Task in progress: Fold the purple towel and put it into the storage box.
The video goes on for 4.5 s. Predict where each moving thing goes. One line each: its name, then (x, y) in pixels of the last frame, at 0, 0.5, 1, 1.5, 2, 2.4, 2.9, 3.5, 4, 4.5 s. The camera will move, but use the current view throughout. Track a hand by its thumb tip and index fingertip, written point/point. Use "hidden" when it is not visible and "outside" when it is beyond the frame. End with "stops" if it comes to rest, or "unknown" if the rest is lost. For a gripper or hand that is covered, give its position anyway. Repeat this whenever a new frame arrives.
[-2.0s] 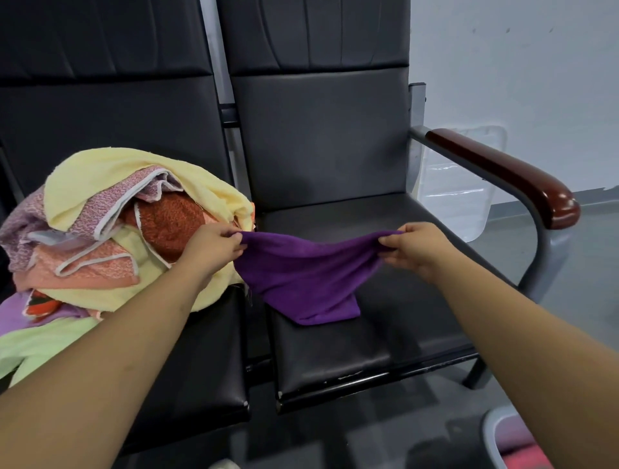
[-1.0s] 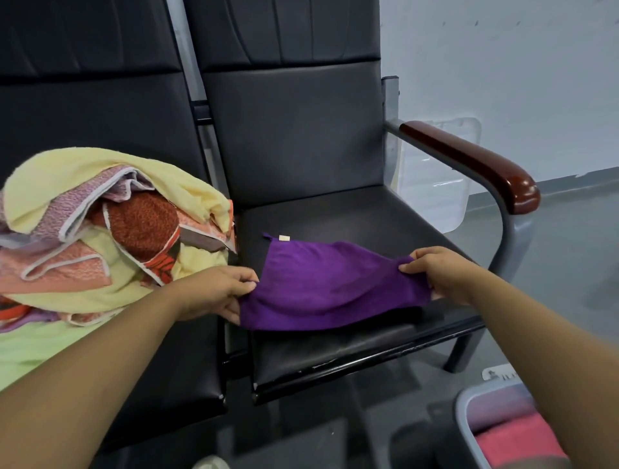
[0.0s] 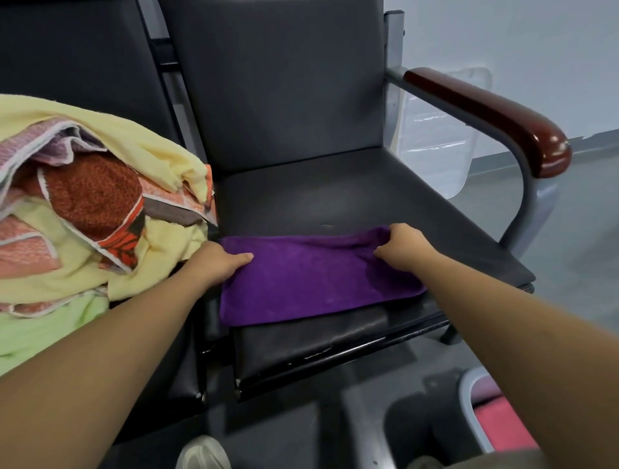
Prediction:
purple towel: (317, 277) (306, 277) (309, 231) (331, 245) (274, 244) (295, 237) (290, 219) (286, 179) (506, 232) (610, 420)
left hand: (252, 254)/(228, 258) (282, 238)/(292, 215) (257, 247)/(261, 236) (285, 216)/(302, 211) (234, 169)/(249, 174) (261, 204)/(276, 198) (240, 193)/(252, 178) (230, 152)/(236, 137) (438, 209)/(436, 161) (576, 379)/(597, 347)
right hand: (380, 251)/(387, 247) (299, 241)/(304, 206) (321, 179)/(319, 173) (334, 155)/(331, 159) (293, 205)/(284, 207) (318, 185)/(310, 198) (328, 188)/(319, 185) (346, 153)/(342, 149) (549, 222)/(562, 179) outside

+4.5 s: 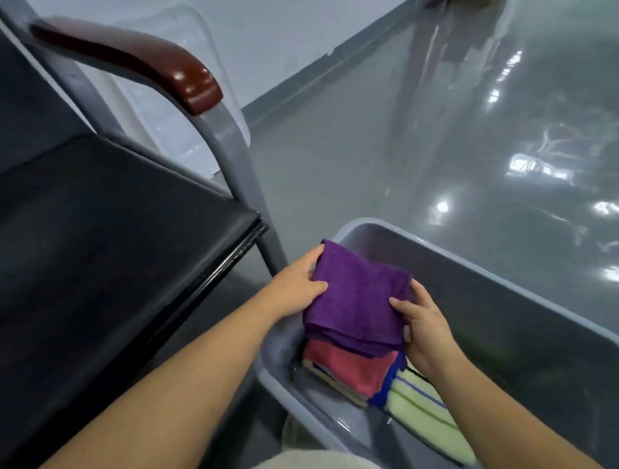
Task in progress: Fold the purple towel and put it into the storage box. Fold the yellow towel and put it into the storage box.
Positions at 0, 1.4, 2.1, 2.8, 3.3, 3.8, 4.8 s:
purple towel: (358, 300) (270, 369) stops
left hand: (328, 283)/(334, 245) outside unknown
right hand: (388, 306)/(392, 277) outside unknown

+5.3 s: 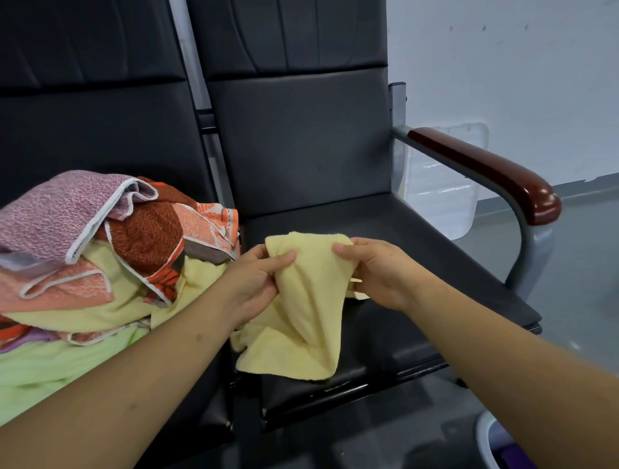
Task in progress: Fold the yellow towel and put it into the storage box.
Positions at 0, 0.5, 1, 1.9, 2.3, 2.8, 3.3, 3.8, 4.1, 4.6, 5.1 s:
yellow towel: (305, 305) (313, 294) (321, 282) (319, 297) (297, 321) (300, 325) (295, 315) (323, 298) (318, 264) (331, 128) (345, 295)
left hand: (297, 254)/(292, 245) (318, 276)/(329, 307) (334, 293)/(345, 315) (295, 219)/(306, 218) (279, 231)/(292, 230) (290, 286)/(296, 287) (262, 238)/(284, 241) (227, 239)/(227, 221) (251, 193)/(258, 180) (240, 84)/(244, 57) (269, 317)/(264, 314)
right hand: (331, 248)/(332, 252) (314, 214)/(306, 217) (335, 196)/(311, 205) (394, 174)/(369, 190) (327, 246)/(324, 247) (349, 225)/(341, 217) (340, 231)/(322, 239) (397, 216)/(392, 217) (398, 169)/(396, 168) (455, 68)/(456, 64) (432, 306)/(443, 315)

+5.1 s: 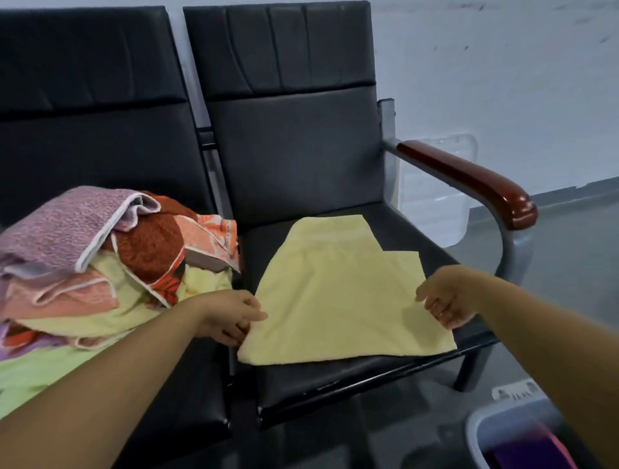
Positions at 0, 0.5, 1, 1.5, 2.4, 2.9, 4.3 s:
yellow towel: (339, 300) (336, 307) (333, 311) (334, 300) (343, 312) (340, 306) (341, 312)
left hand: (265, 320)/(261, 318) (269, 248)/(270, 249) (300, 234)/(295, 235) (311, 231)/(304, 226) (306, 318)/(298, 316) (285, 285)/(278, 278) (287, 246)/(287, 250)
right hand: (419, 308)/(431, 317) (378, 238)/(380, 241) (365, 228)/(367, 231) (336, 250)/(324, 241) (361, 297)/(380, 302) (384, 263)/(392, 276) (410, 248)/(409, 248)

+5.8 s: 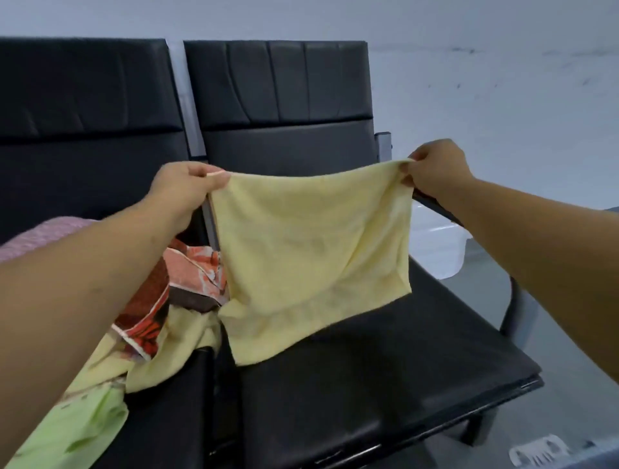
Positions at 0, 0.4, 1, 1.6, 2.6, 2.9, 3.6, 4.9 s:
yellow towel: (309, 247) (306, 201) (293, 231) (333, 312) (331, 341) (331, 340) (303, 364) (321, 374)
left hand: (229, 179)/(227, 181) (202, 138)/(201, 131) (204, 133)/(202, 134) (248, 303)/(240, 305) (255, 293)/(249, 295) (266, 294)/(243, 301) (258, 314)/(248, 309) (293, 351)/(273, 358)
right hand: (412, 170)/(407, 172) (412, 143)/(420, 144) (400, 145)/(403, 143) (434, 272)/(430, 273) (409, 300)/(406, 304) (409, 302)/(412, 297) (318, 388)/(327, 363) (348, 360)/(359, 366)

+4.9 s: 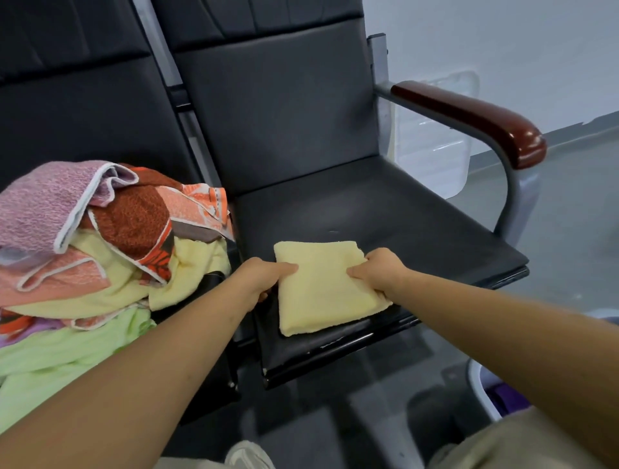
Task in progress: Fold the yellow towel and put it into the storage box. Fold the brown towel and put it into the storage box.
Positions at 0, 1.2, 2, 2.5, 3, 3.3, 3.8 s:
yellow towel: (324, 285) outside outside outside hidden hidden hidden
mauve speckled towel with white trim: (53, 203) (53, 203) (53, 203) (53, 203) (53, 203) (53, 203) (7, 167)
left hand: (296, 266)/(279, 276) outside (597, 465)/outside (478, 250)/(483, 256) (166, 227)/(172, 227) (69, 213)/(32, 199) outside
right hand: (348, 270)/(358, 275) outside outside (575, 288)/(569, 298) (279, 199)/(286, 207) (131, 183)/(144, 195) (48, 156)/(69, 152)

